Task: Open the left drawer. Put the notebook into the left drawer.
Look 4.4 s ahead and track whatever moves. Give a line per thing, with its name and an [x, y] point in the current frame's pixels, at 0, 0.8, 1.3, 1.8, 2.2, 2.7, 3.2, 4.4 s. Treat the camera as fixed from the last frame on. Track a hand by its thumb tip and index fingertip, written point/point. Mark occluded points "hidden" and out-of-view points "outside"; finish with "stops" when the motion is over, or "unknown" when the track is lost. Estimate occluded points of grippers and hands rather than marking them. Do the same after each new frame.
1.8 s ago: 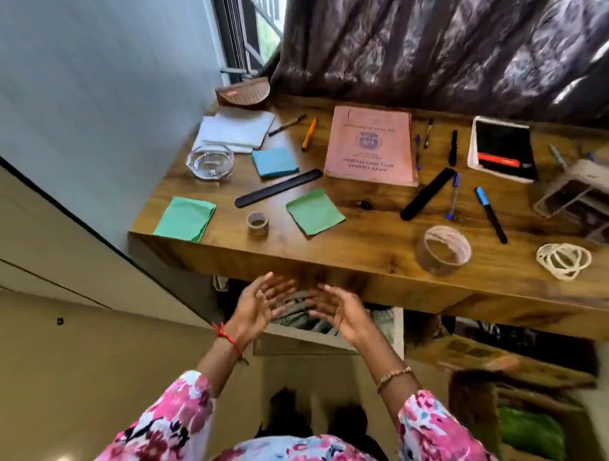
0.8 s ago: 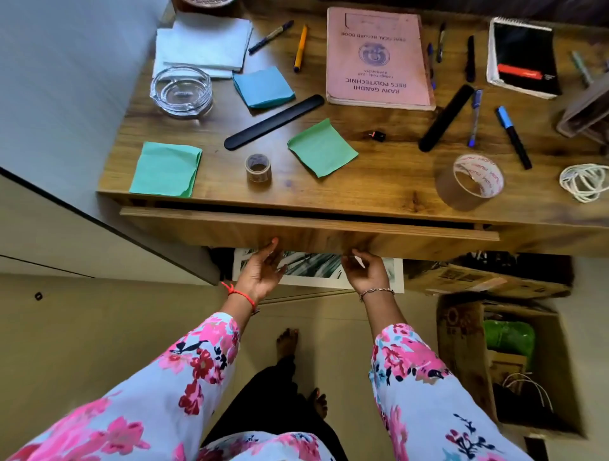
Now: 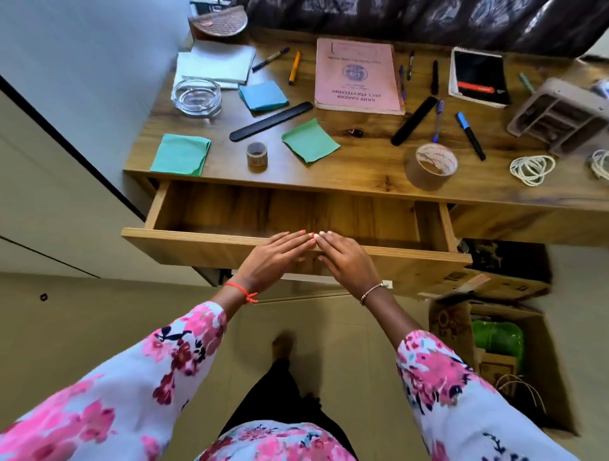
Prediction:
wooden drawer: [300, 228] [301, 247] [299, 270] [301, 295] [299, 309] [297, 321] stops
left hand: [299, 258]/[312, 238] [280, 305]/[309, 287] [280, 362]/[306, 344] [293, 414]/[294, 391] outside/[292, 438] outside/[291, 458] [315, 430]/[307, 380] outside/[578, 248]
right hand: [321, 255]/[319, 238] [321, 302]/[316, 283] [320, 359]/[316, 340] [319, 416]/[315, 395] outside/[312, 446] outside [326, 422]/[324, 392] outside

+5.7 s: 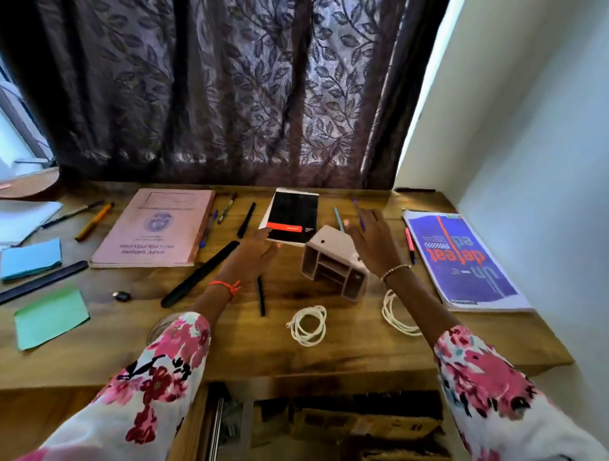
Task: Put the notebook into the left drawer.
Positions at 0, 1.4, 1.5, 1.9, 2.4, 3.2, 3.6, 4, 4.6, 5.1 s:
black spiral notebook with red stripe: [291, 216] [287, 212] [282, 209] [264, 198] [222, 253] outside outside [149, 458] [166, 446] outside
left hand: [276, 247]/[268, 234] [263, 212]/[268, 212] [263, 207]/[268, 208] [244, 204]/[248, 203] [187, 269]/[196, 262] outside outside outside outside outside/[72, 459]
right hand: [347, 223]/[355, 218] [306, 213]/[310, 218] [304, 210]/[307, 213] [288, 204]/[288, 204] [255, 253]/[256, 247] outside outside outside outside outside

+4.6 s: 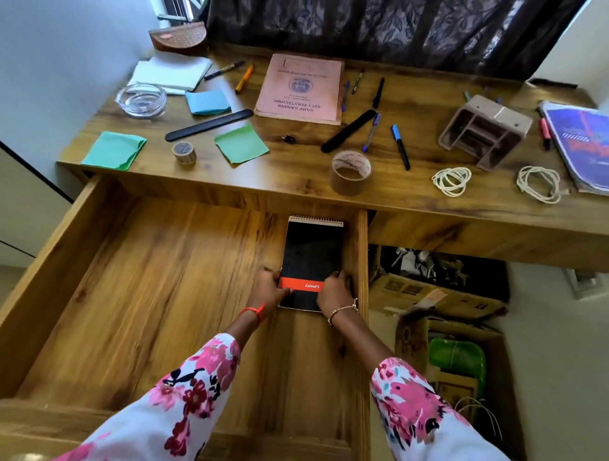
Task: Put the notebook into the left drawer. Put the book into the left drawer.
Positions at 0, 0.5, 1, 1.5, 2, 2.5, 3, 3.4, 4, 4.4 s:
purple book: [583, 145] [583, 145] [583, 145] [583, 145] [583, 145] [590, 156] [576, 161] [575, 163] outside outside
left hand: [291, 289]/[284, 277] [308, 271]/[292, 234] [398, 270]/[397, 216] [552, 257]/[517, 222] [604, 222]/[588, 199] [597, 164]/[585, 164] [597, 151]/[585, 154] [586, 150]/[595, 148] outside outside
right hand: [324, 292]/[336, 279] [324, 276]/[335, 252] [416, 267]/[441, 240] [568, 276]/[579, 257] outside outside outside outside outside outside

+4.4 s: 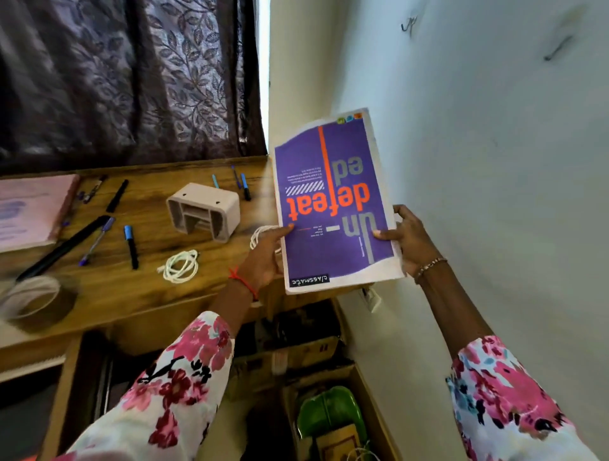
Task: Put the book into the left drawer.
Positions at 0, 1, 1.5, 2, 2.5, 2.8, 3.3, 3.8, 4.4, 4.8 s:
purple book: [333, 202] outside outside outside outside outside outside outside stops
left hand: [298, 227]/[303, 226] outside outside outside outside outside outside outside outside outside
right hand: [370, 231]/[379, 216] outside outside outside outside outside outside outside outside outside

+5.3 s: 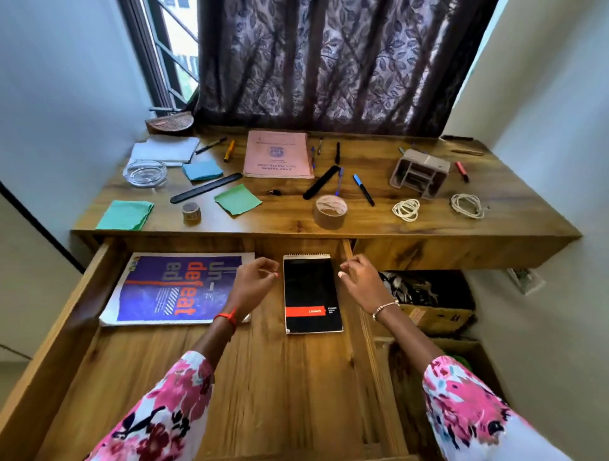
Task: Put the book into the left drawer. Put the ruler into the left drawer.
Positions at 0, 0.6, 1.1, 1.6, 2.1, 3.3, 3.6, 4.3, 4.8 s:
black ruler with rounded ends: [207, 187] [207, 187] [207, 187] [203, 189] [187, 165] [259, 286] stops
left hand: [273, 272]/[276, 265] [204, 215]/[205, 208] [183, 229]/[165, 211] [181, 231]/[166, 213] [176, 231]/[162, 214] [220, 294]/[212, 279] [228, 301]/[220, 296] [255, 243]/[257, 222] [265, 240]/[264, 220]
right hand: [340, 271]/[341, 266] [271, 205]/[271, 206] [208, 180]/[199, 177] [196, 181]/[189, 183] [193, 169]/[189, 172] [266, 299]/[261, 293] [266, 298]/[259, 293] [287, 188]/[290, 186] [304, 186]/[310, 184]

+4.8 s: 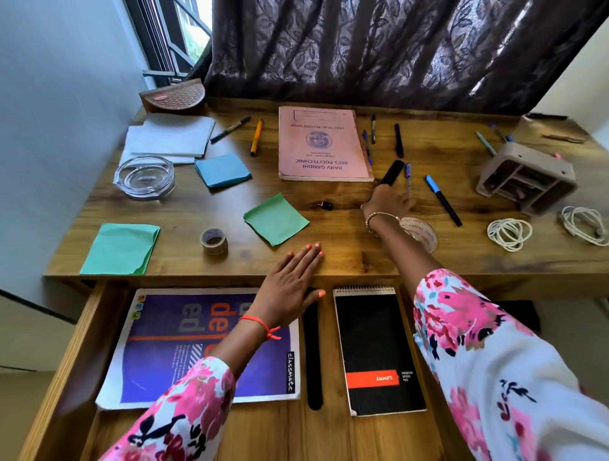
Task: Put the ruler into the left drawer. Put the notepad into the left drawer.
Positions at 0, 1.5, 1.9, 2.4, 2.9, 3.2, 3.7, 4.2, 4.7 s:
black ruler with rounded ends: [384, 186] [331, 344] [330, 343] [329, 342] [322, 333] stops
left hand: [324, 288]/[318, 252] [311, 415]/[293, 347] [308, 410]/[291, 345] [306, 412]/[287, 346] [319, 422]/[303, 351] [360, 413]/[349, 359] [543, 447]/[496, 367] [577, 383]/[524, 324] [491, 256]/[472, 229]
right hand: [371, 202]/[378, 198] [345, 389]/[347, 385] [343, 391]/[346, 385] [340, 385]/[339, 380] [347, 390]/[346, 388] [392, 402]/[390, 399] outside/[580, 428] outside [563, 265]/[544, 263]

